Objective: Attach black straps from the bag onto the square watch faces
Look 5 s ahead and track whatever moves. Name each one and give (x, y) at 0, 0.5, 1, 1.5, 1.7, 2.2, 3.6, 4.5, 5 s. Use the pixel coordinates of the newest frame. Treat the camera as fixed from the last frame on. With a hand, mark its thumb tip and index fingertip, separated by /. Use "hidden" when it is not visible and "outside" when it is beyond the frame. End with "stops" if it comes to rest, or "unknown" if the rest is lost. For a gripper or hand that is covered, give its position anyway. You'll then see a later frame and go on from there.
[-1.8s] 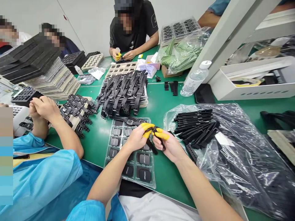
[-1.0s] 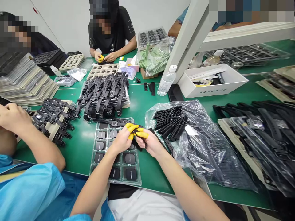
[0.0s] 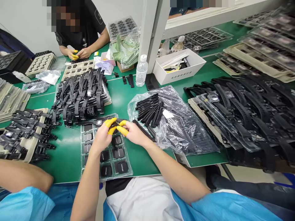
square black watch with straps: (115, 125) (102, 128) (86, 128) stops
pair of black watch straps: hidden hidden (134, 124) (134, 123) (134, 123) (133, 125) hidden (122, 138) (123, 138)
left hand: (111, 127)/(115, 118) (80, 131)/(86, 127) (78, 127)/(80, 125) (81, 132)/(80, 126) (81, 131)/(79, 126) (89, 129)/(85, 123) (113, 137)/(114, 136) (113, 129)/(114, 122) (112, 134)/(121, 124)
right hand: (116, 128)/(117, 129) (124, 126)/(127, 125) (134, 126)/(134, 124) stops

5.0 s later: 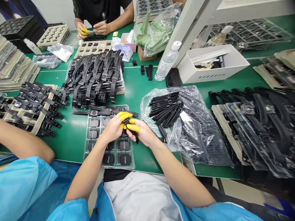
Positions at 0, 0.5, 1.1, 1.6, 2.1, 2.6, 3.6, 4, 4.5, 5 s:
square black watch face: (125, 121) (126, 119) (125, 120) (126, 121) (121, 116) (106, 110) (125, 119) (126, 120) stops
pair of black watch straps: (134, 131) (133, 128) (135, 133) (136, 131) (139, 131) (121, 122) (134, 130) stops
left hand: (121, 124)/(132, 116) (122, 122)/(131, 114) (124, 122)/(130, 117) (124, 124)/(130, 118) (126, 119)/(123, 116) (111, 108)/(108, 107) (123, 121)/(131, 114) (122, 123)/(132, 115) (124, 122)/(133, 114) (127, 124)/(133, 116)
right hand: (127, 125)/(127, 127) (129, 122)/(130, 123) (129, 120)/(131, 123) (128, 119)/(130, 122) (130, 118)/(130, 123) (129, 119)/(133, 119) (128, 122)/(130, 124) stops

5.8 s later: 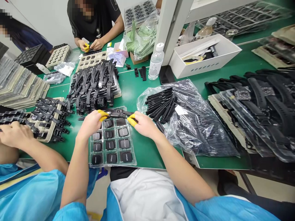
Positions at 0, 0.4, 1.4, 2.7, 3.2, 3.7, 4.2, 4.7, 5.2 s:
square black watch face: (117, 115) (120, 121) (118, 117) stops
square black watch face: (109, 123) (109, 123) (109, 123) (123, 120) (125, 120) (126, 121) (125, 119) (103, 114) (95, 113)
pair of black watch straps: hidden hidden (150, 106) (132, 129) (134, 129) (136, 130) (134, 128) (119, 121) (112, 121)
left hand: (104, 118)/(108, 115) (108, 118)/(112, 117) (105, 124)/(106, 124) (121, 122)/(128, 115) (123, 122)/(128, 115) (124, 124)/(129, 118) (124, 122)/(127, 115) (107, 112)/(105, 112) (99, 109)/(97, 112)
right hand: (129, 120)/(129, 123) (134, 122)/(134, 123) (149, 108)/(145, 104) (125, 122)/(125, 124) (126, 120)/(128, 122) (126, 122)/(128, 124) (126, 119)/(128, 122) (122, 121)/(125, 128) (124, 121)/(128, 125)

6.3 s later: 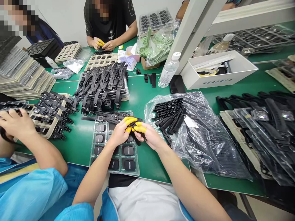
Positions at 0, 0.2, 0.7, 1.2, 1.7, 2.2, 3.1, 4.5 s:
square black watch face: (132, 125) (132, 124) (132, 125) (133, 125) (134, 126) (131, 122) (112, 127) (113, 127)
pair of black watch straps: (140, 134) (140, 134) (139, 135) (138, 138) (140, 137) (134, 136) (121, 128) (125, 131)
left hand: (129, 127)/(137, 120) (129, 126)/(137, 119) (131, 128)/(137, 120) (131, 128)/(138, 122) (132, 130)/(137, 124) (129, 125)/(132, 115) (99, 126)/(104, 125) (100, 129)/(99, 128)
right hand: (133, 128)/(135, 129) (134, 127)/(135, 128) (133, 126)/(135, 129) (133, 128)/(136, 129) (132, 128)/(136, 130) (130, 126)/(134, 126) (126, 131)/(124, 127) (149, 131)/(152, 129)

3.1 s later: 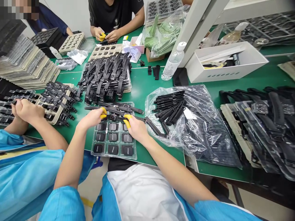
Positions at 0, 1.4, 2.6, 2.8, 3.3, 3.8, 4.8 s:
square black watch face: hidden (101, 118) (133, 112) (132, 111) (132, 111) (132, 114) (130, 112)
pair of black watch straps: hidden (151, 119) (140, 122) (140, 123) (140, 123) (141, 124) (140, 121)
left hand: (101, 116)/(106, 115) (102, 118)/(102, 118) (129, 115)/(138, 109) (129, 115)/(138, 109) (130, 116)/(138, 109) (131, 117)/(137, 112) (133, 117)/(134, 107)
right hand: (126, 121)/(125, 118) (149, 122)/(152, 120) (133, 115)/(134, 118) (133, 115)/(134, 118) (135, 113)/(136, 117) (134, 114)/(137, 118) (135, 111)/(135, 116)

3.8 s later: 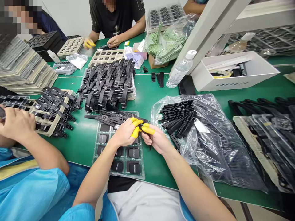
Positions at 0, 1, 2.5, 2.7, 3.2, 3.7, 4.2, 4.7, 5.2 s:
square black watch face: (140, 126) (137, 124) (138, 124) (134, 121) (138, 126) (139, 124) (140, 125) (140, 125) (129, 122)
pair of black watch straps: (149, 138) (148, 134) (145, 133) (140, 134) (143, 138) (145, 135) (144, 136) (142, 138) (136, 127)
left hand: (137, 129)/(144, 123) (139, 128)/(141, 118) (135, 126)/(144, 120) (134, 124)/(140, 117) (134, 128)/(144, 121) (134, 127)/(144, 119) (138, 128)/(145, 121) (138, 128)/(144, 121) (117, 119)/(120, 114)
right hand: (141, 127)/(144, 130) (143, 123)/(142, 128) (141, 127)/(142, 129) (143, 125)/(142, 127) (140, 129)/(141, 131) (142, 126)/(143, 129) (141, 126)/(144, 130) (140, 126)/(142, 129) (138, 127)/(138, 128)

